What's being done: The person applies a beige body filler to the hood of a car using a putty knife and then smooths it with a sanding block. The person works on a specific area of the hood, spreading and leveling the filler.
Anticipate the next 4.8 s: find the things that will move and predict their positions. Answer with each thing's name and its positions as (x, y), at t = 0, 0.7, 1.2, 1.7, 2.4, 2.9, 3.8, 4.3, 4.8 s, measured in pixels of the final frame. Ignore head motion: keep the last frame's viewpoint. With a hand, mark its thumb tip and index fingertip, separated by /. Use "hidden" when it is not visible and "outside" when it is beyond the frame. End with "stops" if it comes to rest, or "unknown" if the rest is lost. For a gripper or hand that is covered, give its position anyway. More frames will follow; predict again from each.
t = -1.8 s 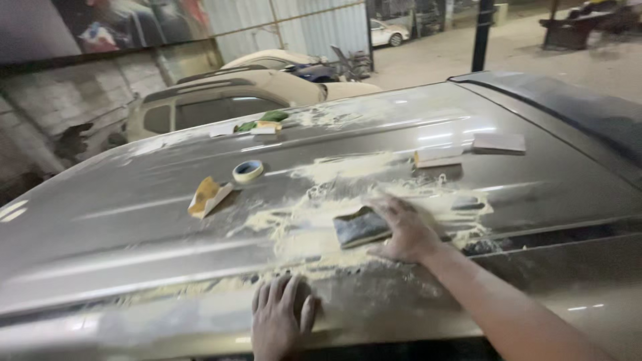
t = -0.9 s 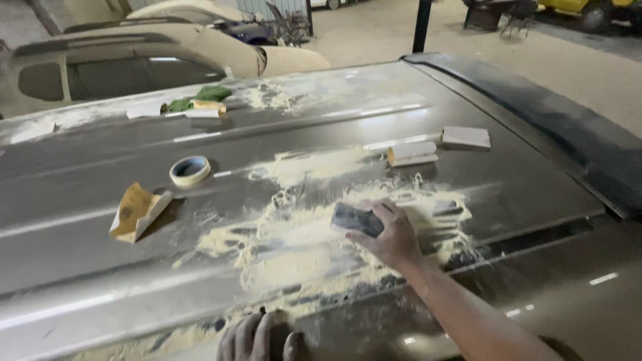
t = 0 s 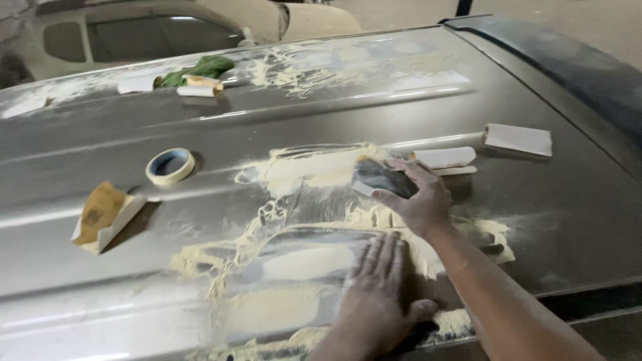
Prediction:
dark sanding block wrapped in sandpaper: (384, 179) (378, 185) (379, 186) (357, 213) (299, 307) (300, 299) (293, 314) (279, 289) (277, 292)
left hand: (431, 305)/(392, 240) (383, 300)/(326, 242) (286, 343)/(240, 292) (363, 321)/(302, 269) (294, 340)/(248, 286) (292, 329)/(264, 272) (276, 356)/(274, 284) (250, 322)/(256, 277) (260, 299)/(263, 259)
right hand: (375, 195)/(392, 163) (367, 200)/(379, 166) (370, 205)/(382, 169) (351, 236)/(356, 192) (305, 344)/(292, 264) (311, 330)/(297, 266) (305, 342)/(294, 290) (301, 326)/(288, 274) (301, 305)/(285, 263)

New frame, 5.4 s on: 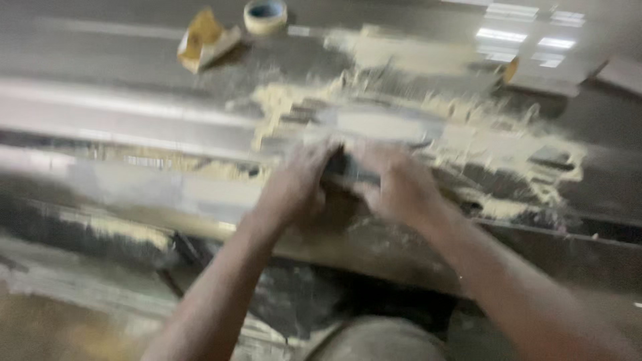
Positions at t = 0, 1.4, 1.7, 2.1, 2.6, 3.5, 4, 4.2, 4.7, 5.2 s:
dark sanding block wrapped in sandpaper: (343, 167) (344, 177) (341, 154) (342, 157) (341, 149) (342, 144) (338, 160) (328, 132) (320, 131) (317, 134)
left hand: (311, 184)/(332, 143) (311, 189)/(332, 148) (304, 174)/(326, 133) (305, 174)/(326, 137) (333, 174)/(329, 127) (336, 165)/(334, 116) (334, 190)/(328, 136) (321, 158)/(320, 109) (309, 146)/(310, 107) (312, 152)/(309, 104)
right hand: (359, 187)/(353, 149) (350, 195)/(347, 151) (347, 180)/(348, 141) (351, 184)/(345, 137) (359, 164)/(350, 134) (360, 155)/(354, 132) (367, 159)/(349, 139) (350, 150)/(339, 126) (338, 144)/(327, 114) (343, 143)/(327, 119)

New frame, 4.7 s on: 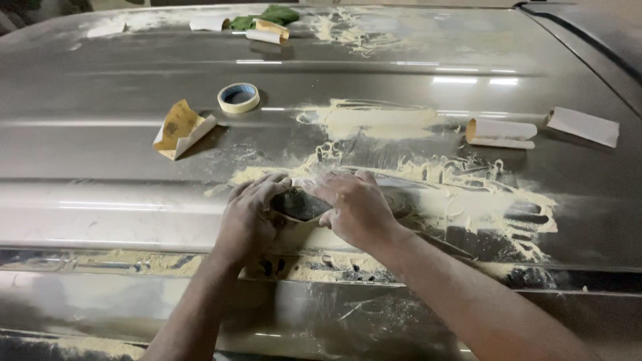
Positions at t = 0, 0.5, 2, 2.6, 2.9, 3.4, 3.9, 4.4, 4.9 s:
dark sanding block wrapped in sandpaper: (300, 204) (297, 205) (344, 239) (335, 220) (334, 237) (328, 242) (321, 247) (316, 239) (322, 238)
left hand: (291, 218)/(287, 181) (295, 223)/(286, 179) (340, 273)/(323, 216) (334, 256)/(322, 196) (335, 273)/(315, 211) (337, 269)/(320, 220) (335, 277)/(313, 225) (324, 267)/(299, 209) (327, 248)/(307, 202)
right hand: (320, 214)/(306, 187) (325, 211)/(306, 190) (368, 241)/(355, 223) (353, 229)/(341, 203) (358, 242)/(342, 223) (354, 236)/(337, 217) (352, 246)/(334, 227) (339, 236)/(323, 217) (338, 238)/(326, 217)

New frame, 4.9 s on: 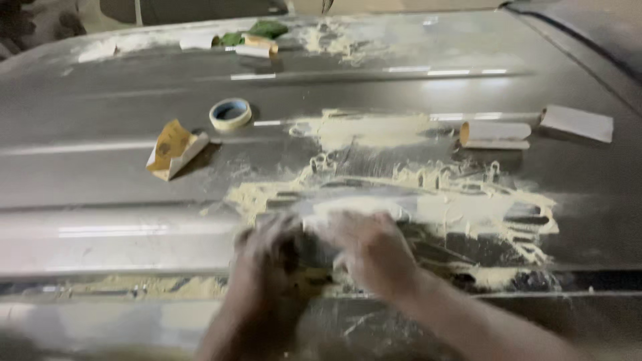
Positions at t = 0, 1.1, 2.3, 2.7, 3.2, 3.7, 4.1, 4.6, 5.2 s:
dark sanding block wrapped in sandpaper: (314, 247) (329, 215) (348, 242) (350, 258) (332, 248) (319, 229) (346, 261) (439, 198) (453, 200)
left hand: (319, 257)/(296, 212) (324, 236)/(315, 196) (315, 244)/(333, 212) (318, 260)/(334, 226) (337, 276)/(311, 223) (312, 255)/(298, 203) (326, 287)/(320, 237) (363, 288)/(311, 235) (402, 310)/(363, 235)
right hand: (331, 246)/(316, 225) (348, 228)/(337, 203) (361, 242)/(351, 218) (368, 267)/(355, 237) (357, 244)/(339, 226) (338, 238)/(325, 213) (360, 281)/(344, 241) (476, 219)/(451, 194) (497, 218)/(459, 193)

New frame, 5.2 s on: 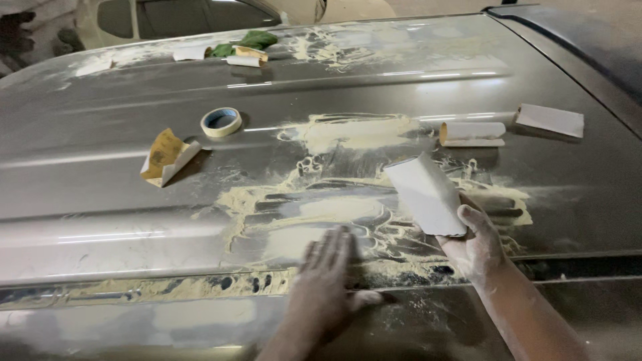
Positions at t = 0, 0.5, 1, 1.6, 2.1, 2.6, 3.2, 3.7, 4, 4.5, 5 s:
dark sanding block wrapped in sandpaper: (426, 196) (420, 197) (416, 201) (396, 219) (343, 248) (293, 253) (302, 250) (327, 244) (303, 245) stops
left hand: (379, 301)/(344, 231) (314, 269)/(262, 231) (438, 303)/(394, 228) (303, 285)/(265, 236) (373, 256)/(348, 217) (308, 247)/(303, 246) (321, 242)/(313, 242) (347, 236)/(339, 235) (326, 253)/(308, 231) (325, 255)/(310, 231) (320, 260)/(309, 229)
right hand: (464, 210)/(434, 190) (460, 213)/(433, 190) (454, 217)/(431, 194) (420, 235)/(408, 210) (359, 258)/(352, 245) (411, 199)/(412, 178) (391, 191)/(392, 177) (376, 186)/(384, 179) (382, 191)/(389, 184) stops

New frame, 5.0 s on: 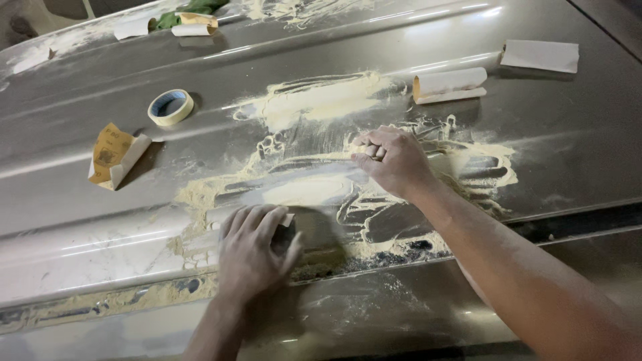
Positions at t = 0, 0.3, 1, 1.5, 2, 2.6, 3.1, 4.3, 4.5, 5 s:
dark sanding block wrapped in sandpaper: (275, 231) (269, 238) (249, 238) (286, 232) (312, 230) (314, 233) (226, 247) (210, 255) (312, 237) (240, 253)
left hand: (296, 240)/(281, 210) (281, 245)/(277, 224) (262, 236)/(265, 221) (293, 240)/(298, 217) (327, 241)/(321, 211) (331, 248)/(327, 209) (236, 237)/(231, 239) (223, 245)/(217, 241) (338, 253)/(335, 219) (258, 246)/(257, 230)
right hand: (354, 157)/(365, 155) (360, 156)/(367, 149) (374, 149)/(382, 143) (372, 155)/(384, 149) (351, 156)/(360, 138) (342, 157)/(346, 140) (348, 157)/(356, 145) (369, 152)/(372, 137) (356, 154)/(358, 137) (353, 158)/(353, 137)

